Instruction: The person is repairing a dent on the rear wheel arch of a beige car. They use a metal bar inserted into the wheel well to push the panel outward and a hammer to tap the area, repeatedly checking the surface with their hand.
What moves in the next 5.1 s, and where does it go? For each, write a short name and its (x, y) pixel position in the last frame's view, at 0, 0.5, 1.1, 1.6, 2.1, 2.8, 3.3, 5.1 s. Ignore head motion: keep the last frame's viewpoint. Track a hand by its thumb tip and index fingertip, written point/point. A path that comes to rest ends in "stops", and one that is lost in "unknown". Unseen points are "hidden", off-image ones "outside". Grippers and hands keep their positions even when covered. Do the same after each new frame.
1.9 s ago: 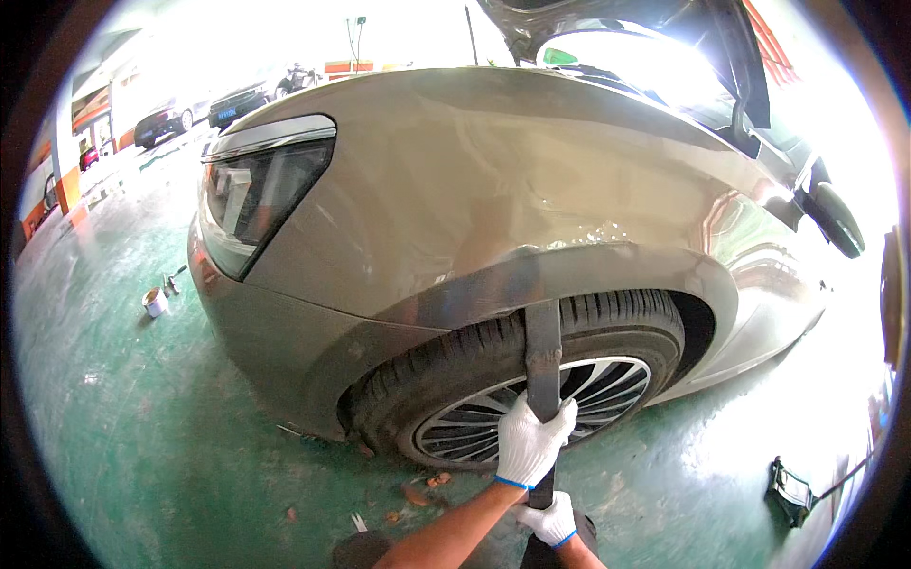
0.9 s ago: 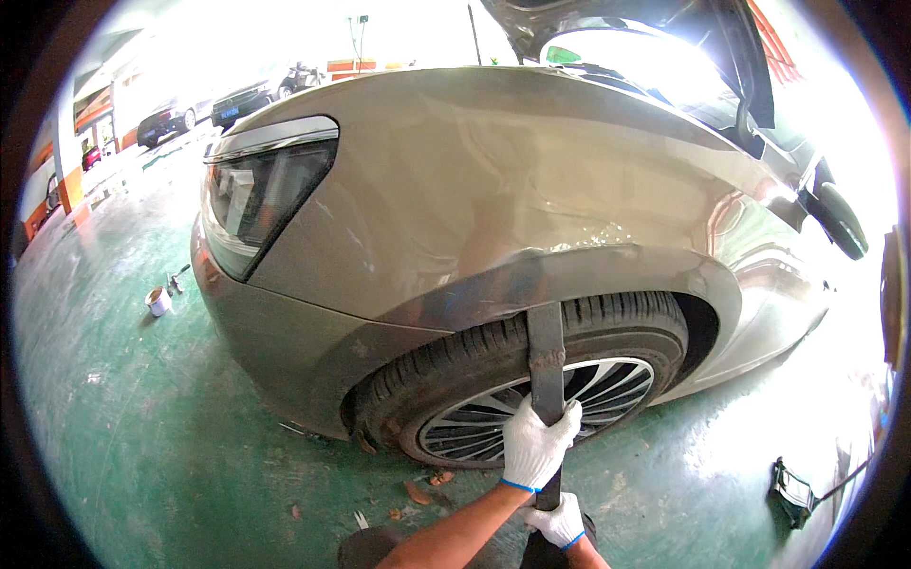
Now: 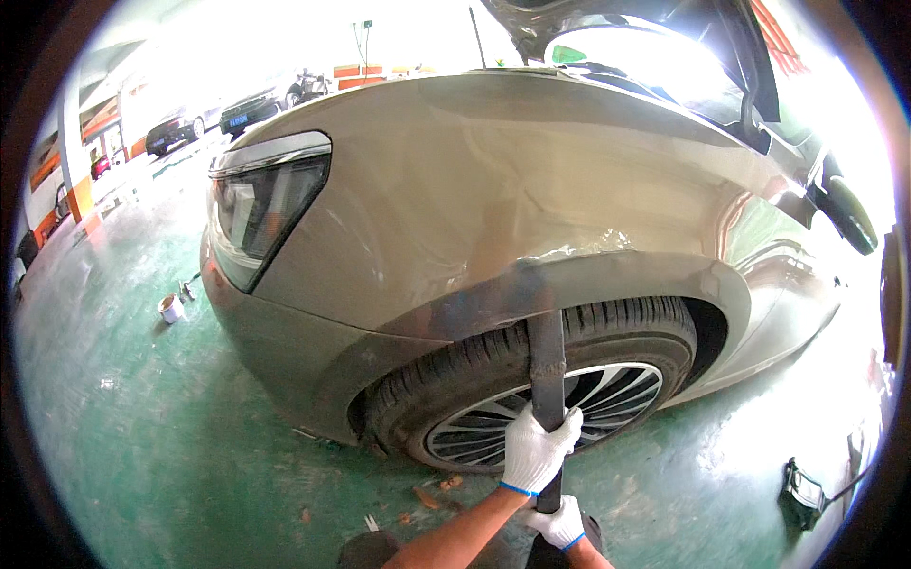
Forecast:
flat dark metal bar: (548, 401) (545, 399) (537, 398) (526, 404) (511, 408) (507, 401) (515, 395) (541, 396)
worn steel-headed hammer: hidden hidden hidden hidden hidden (563, 536) hidden (650, 454)
left hand: (581, 412)/(571, 422) (582, 409)/(572, 419) (576, 404)/(566, 414) (569, 407)/(556, 415) (557, 432)/(534, 440) (532, 429)/(511, 439) (557, 423)/(547, 433) (565, 425)/(548, 435)
right hand: (521, 514)/(524, 511) (527, 514)/(529, 513) (524, 514)/(526, 513) (522, 518)/(522, 519) (505, 519)/(506, 513) (561, 526)/(572, 519) (538, 519)/(527, 499) (645, 475)/(640, 469)

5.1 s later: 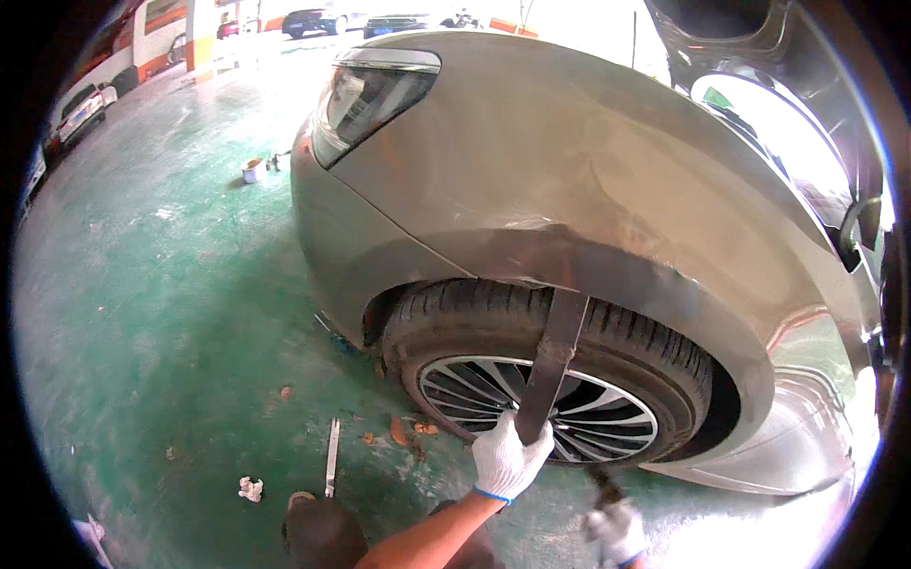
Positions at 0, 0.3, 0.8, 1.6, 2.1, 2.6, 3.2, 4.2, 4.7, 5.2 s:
flat dark metal bar: (545, 387) (553, 391) (562, 392) (559, 393) (555, 391) (556, 390) (556, 392) (549, 392) (536, 392) (528, 393)
worn steel-headed hammer: (608, 504) (757, 342) (715, 264) (689, 267) (694, 276) (692, 283) (710, 282) (685, 282) (676, 380) (705, 358)
right hand: (592, 519)/(591, 511) (720, 372)/(725, 355) (677, 287)/(693, 261) (665, 290)/(689, 270) (674, 297)/(695, 277) (668, 304)/(690, 285) (670, 294)/(691, 270) (654, 301)/(678, 292) (646, 400)/(668, 379) (666, 369)/(688, 350)

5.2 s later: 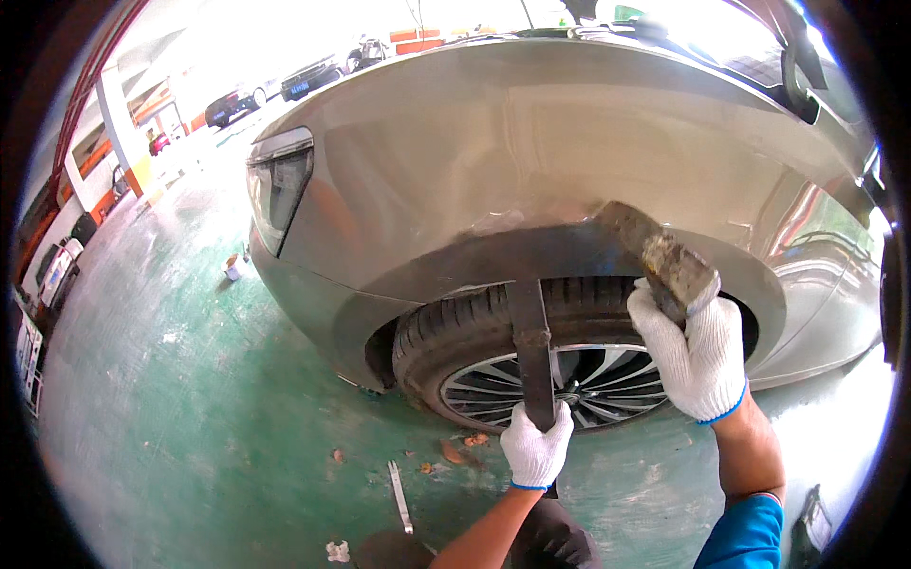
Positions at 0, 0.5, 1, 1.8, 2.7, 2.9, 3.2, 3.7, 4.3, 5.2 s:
flat dark metal bar: (537, 378) (544, 377) (548, 376) (545, 379) (512, 387) (525, 387) (550, 400) (567, 400) (588, 402) (564, 398)
worn steel-headed hammer: (669, 290) (689, 275) (665, 270) (616, 428) (568, 520) stops
left hand: (564, 404)/(544, 411) (565, 405)/(545, 413) (567, 404)/(548, 413) (577, 399)/(550, 411) (502, 325)/(465, 278) (585, 262)/(591, 157) (472, 280)/(483, 175) (484, 274)/(504, 186) (510, 268)/(501, 177) (479, 268)/(475, 186)
right hand: (634, 316)/(650, 287) (639, 291)/(649, 253) (626, 298)/(636, 262) (599, 441)/(614, 432) (522, 480)/(512, 484) (524, 487)/(516, 488) (533, 488)/(530, 490) (539, 480)/(541, 481) (548, 482)/(547, 480) (534, 477)/(538, 484)

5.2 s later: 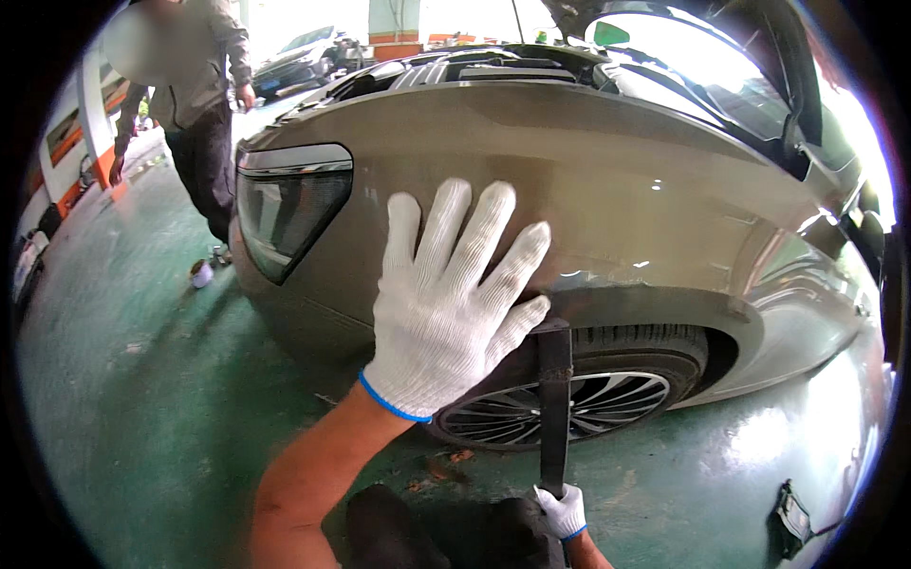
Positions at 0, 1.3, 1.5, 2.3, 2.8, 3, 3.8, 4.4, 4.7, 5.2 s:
flat dark metal bar: (555, 415) (530, 403) (530, 400) (526, 400) (530, 399) (528, 402) (524, 402) (508, 410) (494, 411) (491, 408)
left hand: (521, 311)/(538, 237) (575, 417)/(569, 414) (574, 414)/(568, 413) (570, 413)/(566, 412) (572, 413)/(567, 414) (571, 416)/(567, 416) (568, 419)/(562, 414) (560, 421)/(553, 418) (555, 425)/(545, 420) (551, 432)/(534, 420)
right hand: (532, 491)/(534, 497) (526, 487)/(532, 488) (525, 482)/(530, 481) (525, 483)/(528, 479) (525, 488)/(527, 487) (524, 490)/(526, 488) (517, 489)/(518, 488) (516, 497)/(516, 488) (510, 499)/(508, 486) (502, 497)/(502, 488)

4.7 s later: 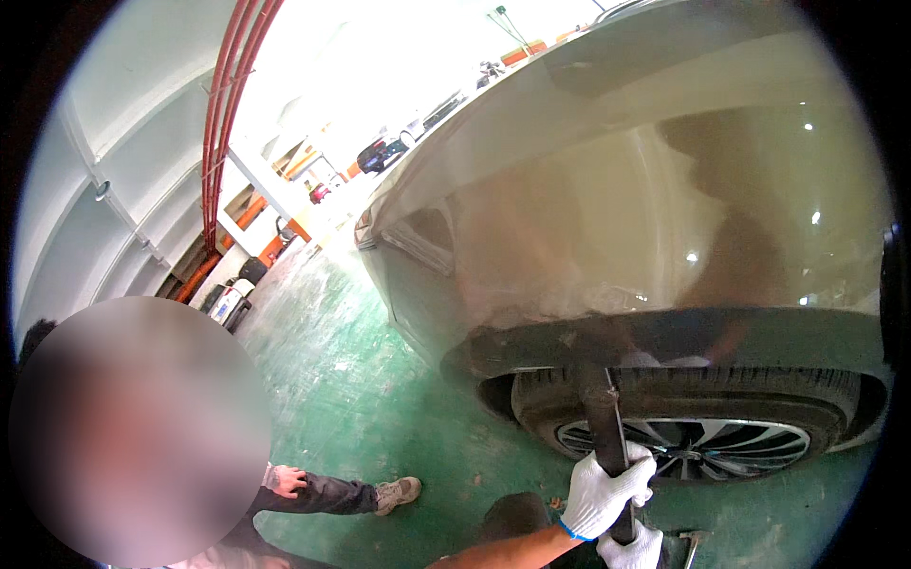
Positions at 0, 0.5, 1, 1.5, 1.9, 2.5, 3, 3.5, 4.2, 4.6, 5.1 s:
flat dark metal bar: (606, 438) (607, 435) (664, 425) (698, 450) (716, 459) (691, 449) (686, 444) (692, 440) (687, 440) (686, 437) (649, 429)
left hand: (651, 465)/(647, 457) (650, 473)/(643, 455) (666, 485)/(655, 465) (526, 361)/(488, 291) (558, 383)/(526, 320) (674, 500)/(679, 497) (665, 499)/(668, 498) (673, 490)/(675, 491) (672, 484)/(675, 484) (666, 488)/(651, 481) (652, 487)/(638, 480)
right hand: (602, 535)/(613, 520) (597, 530)/(607, 521) (617, 522)/(635, 509) (629, 524)/(646, 524) (637, 534)/(650, 531) (628, 535)/(638, 533) (617, 532)/(628, 527) (631, 524)/(640, 520) (631, 516)/(645, 507) (623, 522)/(636, 512) outside

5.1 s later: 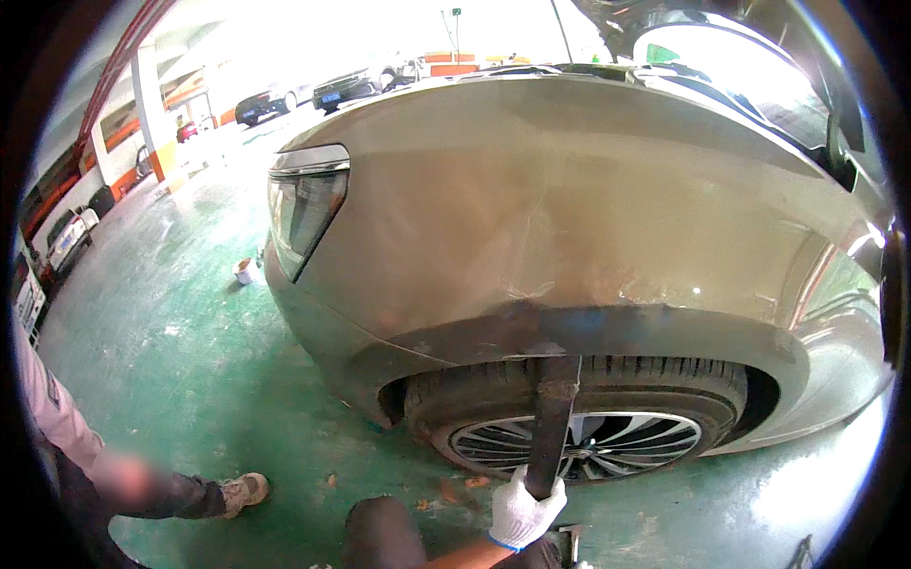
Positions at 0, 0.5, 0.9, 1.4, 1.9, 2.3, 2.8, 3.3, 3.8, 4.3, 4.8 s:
flat dark metal bar: (551, 430) (565, 436) (587, 441) (588, 442) (584, 442) (587, 442) (582, 441) (573, 438) (570, 438) (574, 436) (578, 438)
worn steel-headed hammer: (574, 546) (663, 528) (740, 321) (706, 296) (692, 308) (722, 298) (701, 281) (669, 303) (664, 326) (685, 314) (700, 343)
left hand: (562, 482)/(545, 477) (573, 482)/(558, 474) (576, 484)/(562, 478) stops
right hand: outside (645, 546)/(649, 533) (680, 376)/(701, 330) (670, 343)/(691, 312) (652, 338)/(676, 306) (653, 331)/(681, 306) (659, 323)/(692, 301) (628, 338)/(663, 317) (623, 350)/(660, 324) (626, 342)/(661, 323) (640, 360)/(671, 334)

